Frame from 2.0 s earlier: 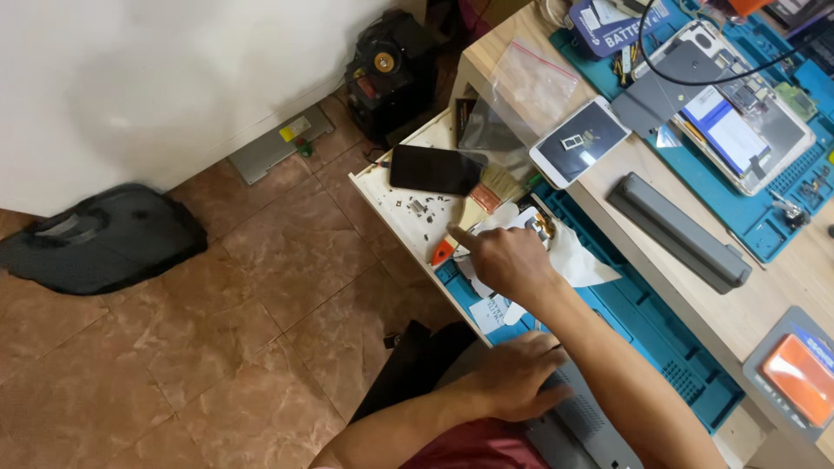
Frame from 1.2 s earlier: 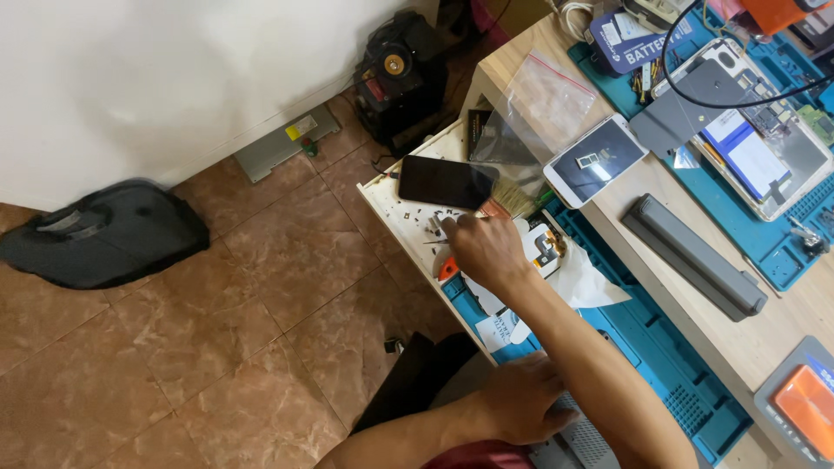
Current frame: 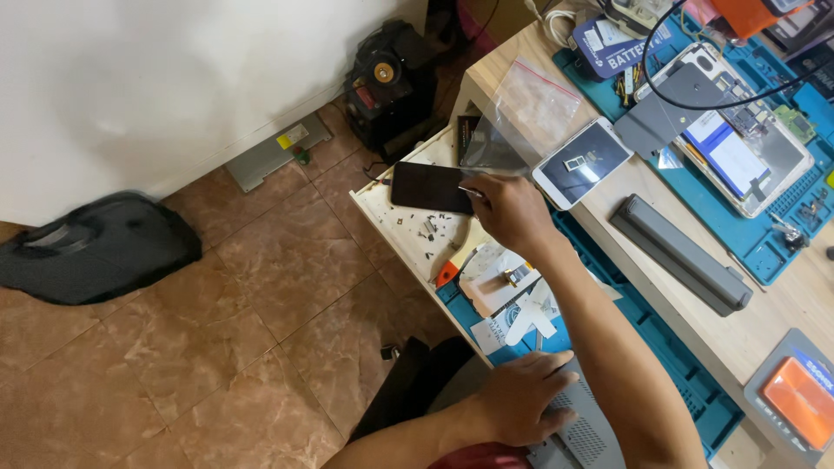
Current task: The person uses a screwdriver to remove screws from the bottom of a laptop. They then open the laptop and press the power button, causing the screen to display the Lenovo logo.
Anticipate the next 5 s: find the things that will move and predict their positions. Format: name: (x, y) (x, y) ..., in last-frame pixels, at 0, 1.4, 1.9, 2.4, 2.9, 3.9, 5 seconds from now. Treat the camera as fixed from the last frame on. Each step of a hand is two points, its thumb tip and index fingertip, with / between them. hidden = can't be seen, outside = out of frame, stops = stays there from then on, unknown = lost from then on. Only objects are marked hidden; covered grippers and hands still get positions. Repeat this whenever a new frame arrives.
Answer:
precision screwdriver: (472, 191) hidden hidden hidden outside outside outside
magnet cluster with screws: (790, 237) (790, 237) (790, 237) (797, 231) (817, 341) (818, 332) (831, 324)
slim silver metal tool: (777, 224) (777, 224) (777, 224) (784, 220) (817, 324) (831, 322) outside
left hand: (571, 416)/(574, 375) (577, 417)/(578, 379) (588, 410)/(588, 373) (623, 403)/(629, 375) (830, 358)/(829, 313) outside (833, 336)/outside
right hand: (469, 191)/(461, 188) (458, 219)/(462, 226) (721, 305)/(701, 298) (807, 239)/(807, 229) (830, 345)/(820, 330) (824, 337)/(817, 328) outside

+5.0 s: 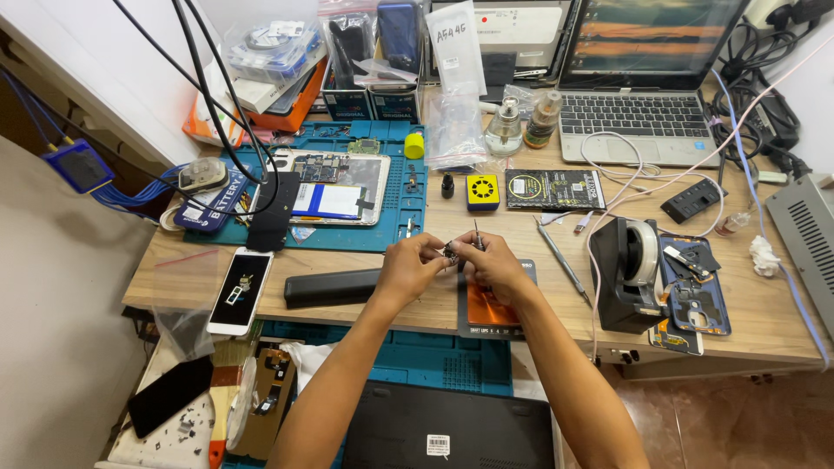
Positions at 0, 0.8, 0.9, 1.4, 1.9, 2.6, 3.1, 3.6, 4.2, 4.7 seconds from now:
slim silver metal tool: (439, 253) (422, 254) (411, 227) stops
left hand: (446, 264)/(444, 248) (415, 241)/(419, 233) (404, 234)/(409, 228) (447, 265)/(453, 251) (449, 259)/(450, 250) (436, 254)/(438, 247) (434, 251)/(443, 242) (445, 252)/(448, 251) stops

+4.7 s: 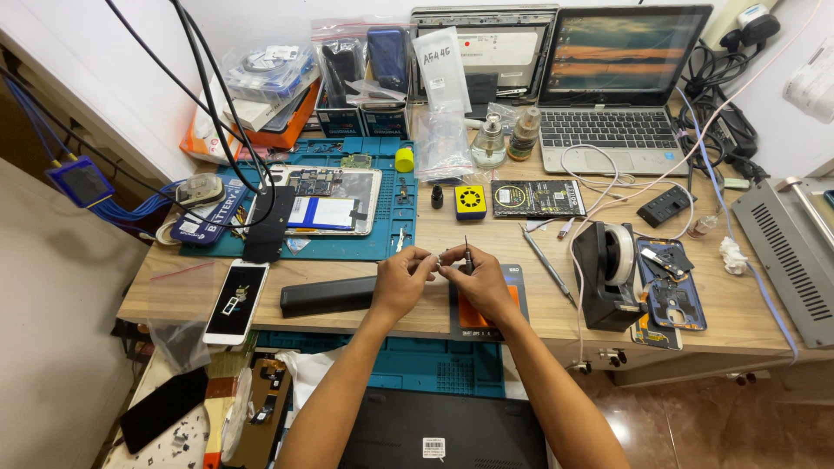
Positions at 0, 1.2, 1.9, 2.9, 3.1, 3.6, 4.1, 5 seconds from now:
precision screwdriver: (469, 259) hidden (381, 427) (373, 415) (362, 415) (365, 400) (351, 400) (352, 404)
left hand: (437, 259)/(437, 263) (411, 370)/(414, 375) (350, 418)/(355, 422) (327, 413)/(335, 414) (319, 410)/(327, 412) (304, 403)/(333, 397) (325, 409)/(328, 403) (331, 411)/(334, 407)
right hand: (442, 268)/(442, 256) (417, 377)/(409, 385) (400, 446)/(381, 430) (371, 418)/(377, 403) (357, 427)/(363, 397) (360, 406)/(364, 397) stops

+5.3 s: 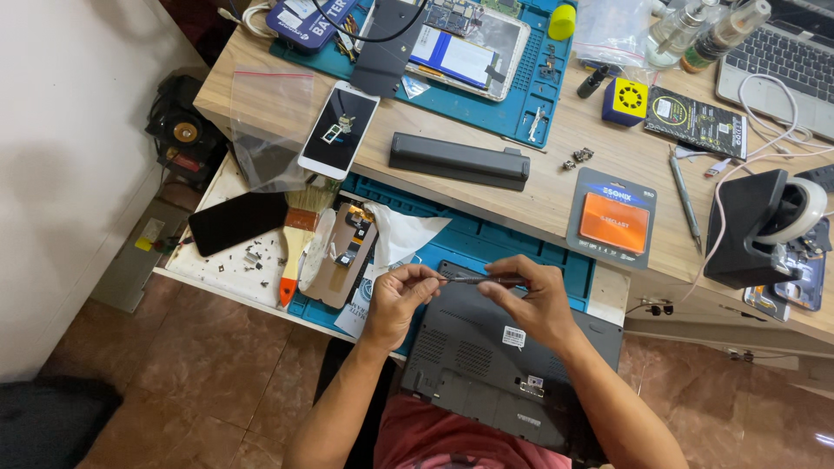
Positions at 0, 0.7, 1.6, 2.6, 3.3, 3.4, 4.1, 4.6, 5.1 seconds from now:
precision screwdriver: (480, 279) (481, 278) (475, 267) (444, 259) hidden hidden hidden hidden hidden
right hand: (480, 285)/(486, 267) (481, 282)/(483, 268) (468, 267)/(473, 265) (450, 268)/(462, 259) (451, 269)/(453, 253) (443, 269)/(459, 253) (449, 267)/(459, 251) stops

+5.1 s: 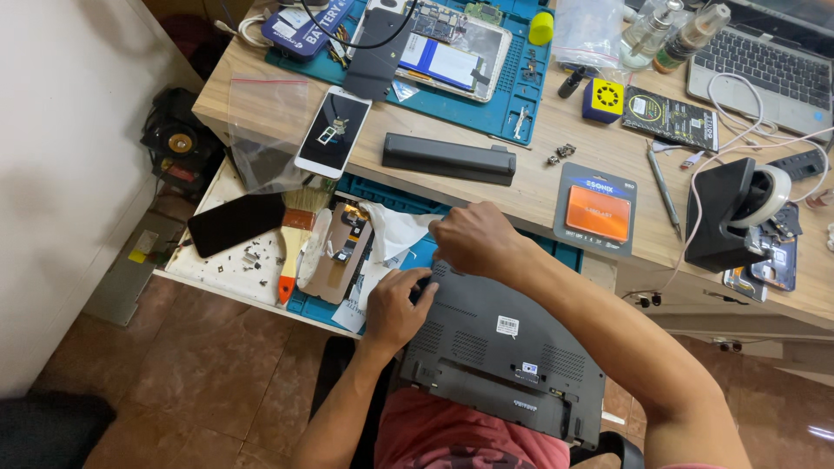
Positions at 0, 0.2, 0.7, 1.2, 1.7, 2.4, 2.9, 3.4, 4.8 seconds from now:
precision screwdriver: hidden hidden hidden (507, 230) (630, 296) (601, 321) (638, 275) (600, 207) (594, 202)
small magnet piece with screws: hidden hidden hidden hidden hidden (562, 158) (578, 194) (568, 202) (565, 196)
left hand: (434, 283)/(429, 274) (435, 283)/(429, 274) (433, 283)/(430, 274) (435, 283)/(431, 276) (454, 256)/(452, 236) (561, 167)/(559, 157) (577, 200)/(584, 182) (567, 205)/(572, 195) (573, 195)/(570, 188)
right hand: (444, 255)/(448, 240) (448, 254)/(450, 240) (447, 255)/(448, 239) (504, 230)/(504, 228) (630, 305)/(634, 293) (600, 325)/(598, 319) (645, 291)/(650, 283) (584, 208)/(584, 202) (566, 205)/(568, 197)

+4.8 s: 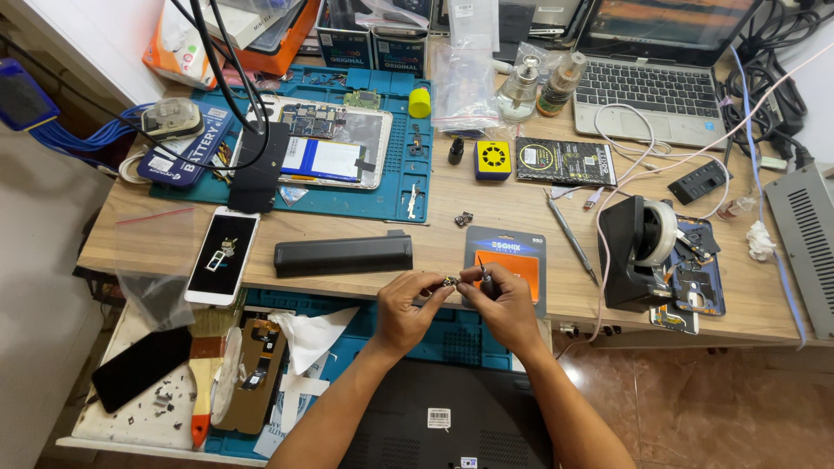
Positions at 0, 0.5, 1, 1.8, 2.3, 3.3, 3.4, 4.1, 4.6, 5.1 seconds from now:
precision screwdriver: (486, 278) (483, 277) (486, 275) (465, 279) (463, 277) (476, 275) (477, 273) (520, 280) (506, 349) (439, 424)
small magnet piece with screws: (451, 281) (452, 280) (451, 281) (453, 283) (449, 280) (444, 281) (443, 278) (437, 267) stops
left hand: (452, 284)/(447, 278) (450, 281)/(446, 281) (449, 280)/(446, 281) (452, 283)/(448, 285) (447, 281)/(445, 281) (442, 280)/(440, 280) (439, 278)/(437, 279) (438, 272)/(435, 256) (459, 342)/(467, 341) (400, 417)/(405, 420)
right hand: (460, 285)/(459, 276) (460, 284)/(454, 275) (467, 274)/(458, 266) (459, 282)/(457, 280) (459, 283)/(457, 283) (455, 280)/(453, 277) (456, 278)/(454, 277) (493, 298)/(494, 289) (461, 353)/(458, 347) (425, 440)/(432, 404)

